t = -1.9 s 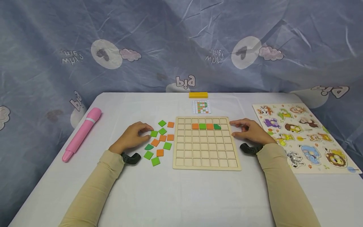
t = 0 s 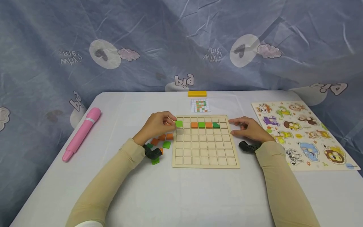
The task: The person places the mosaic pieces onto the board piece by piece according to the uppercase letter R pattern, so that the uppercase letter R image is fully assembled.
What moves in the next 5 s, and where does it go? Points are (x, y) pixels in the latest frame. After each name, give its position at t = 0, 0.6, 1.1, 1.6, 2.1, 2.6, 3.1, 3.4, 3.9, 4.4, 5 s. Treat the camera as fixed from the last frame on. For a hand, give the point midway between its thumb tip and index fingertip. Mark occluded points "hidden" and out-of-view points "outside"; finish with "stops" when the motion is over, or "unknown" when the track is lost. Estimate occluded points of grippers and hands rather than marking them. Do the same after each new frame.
light green square tile: (179, 124) (191, 127) (194, 130) stops
left hand: (179, 125) (193, 128) (194, 130) (196, 132) (195, 131) (179, 130) (156, 133) (154, 134) (159, 145) (161, 151) (161, 150)

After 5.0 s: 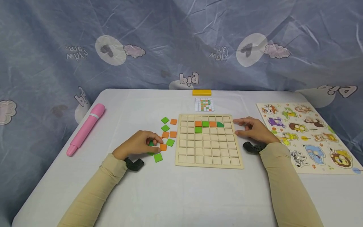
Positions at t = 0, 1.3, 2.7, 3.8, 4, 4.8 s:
orange square tile: (163, 148) (169, 140) (199, 136) stops
left hand: (164, 148) (170, 141) (202, 136) (195, 132) (186, 128) (166, 116)

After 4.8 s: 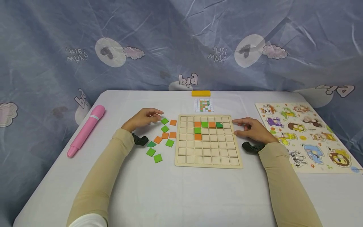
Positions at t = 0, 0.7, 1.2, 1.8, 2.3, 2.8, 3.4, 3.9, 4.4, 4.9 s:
light green square tile: (164, 121) (164, 121) (164, 121) (166, 119) (177, 122) (188, 128) (201, 132) (204, 135) stops
left hand: (166, 116) (167, 120) (167, 121) (168, 121) (179, 123) (190, 129) (204, 134) (207, 136) stops

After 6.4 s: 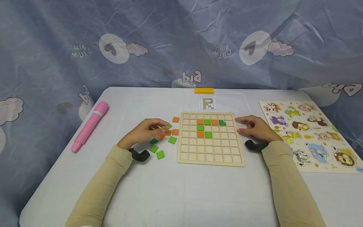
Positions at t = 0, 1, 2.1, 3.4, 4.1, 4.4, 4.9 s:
orange square tile: (161, 137) (161, 137) (161, 135) (205, 131) (217, 133) stops
left hand: (171, 129) (165, 137) (163, 136) (208, 133) (220, 135) stops

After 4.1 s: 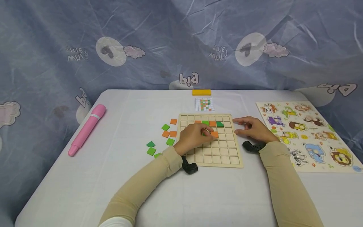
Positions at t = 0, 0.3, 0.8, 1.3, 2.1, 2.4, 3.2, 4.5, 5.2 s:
dark green quarter-circle tile: (151, 144) (151, 144) (151, 144) (151, 144) (151, 144) (151, 144) (151, 144) (153, 138) (183, 136)
left hand: (218, 136) (217, 136) (218, 137) (217, 136) (201, 134) (186, 136) (156, 134) (155, 141) (184, 137)

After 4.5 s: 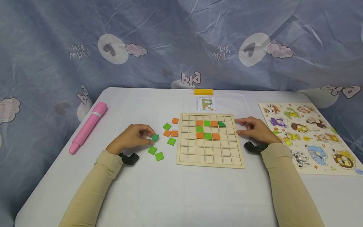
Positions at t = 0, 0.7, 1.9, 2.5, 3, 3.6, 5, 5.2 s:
dark green quarter-circle tile: (155, 137) (185, 135) (225, 130) (224, 135) stops
left hand: (157, 140) (186, 137) (228, 132) (228, 137) (226, 138) (226, 137) (193, 137) (177, 135)

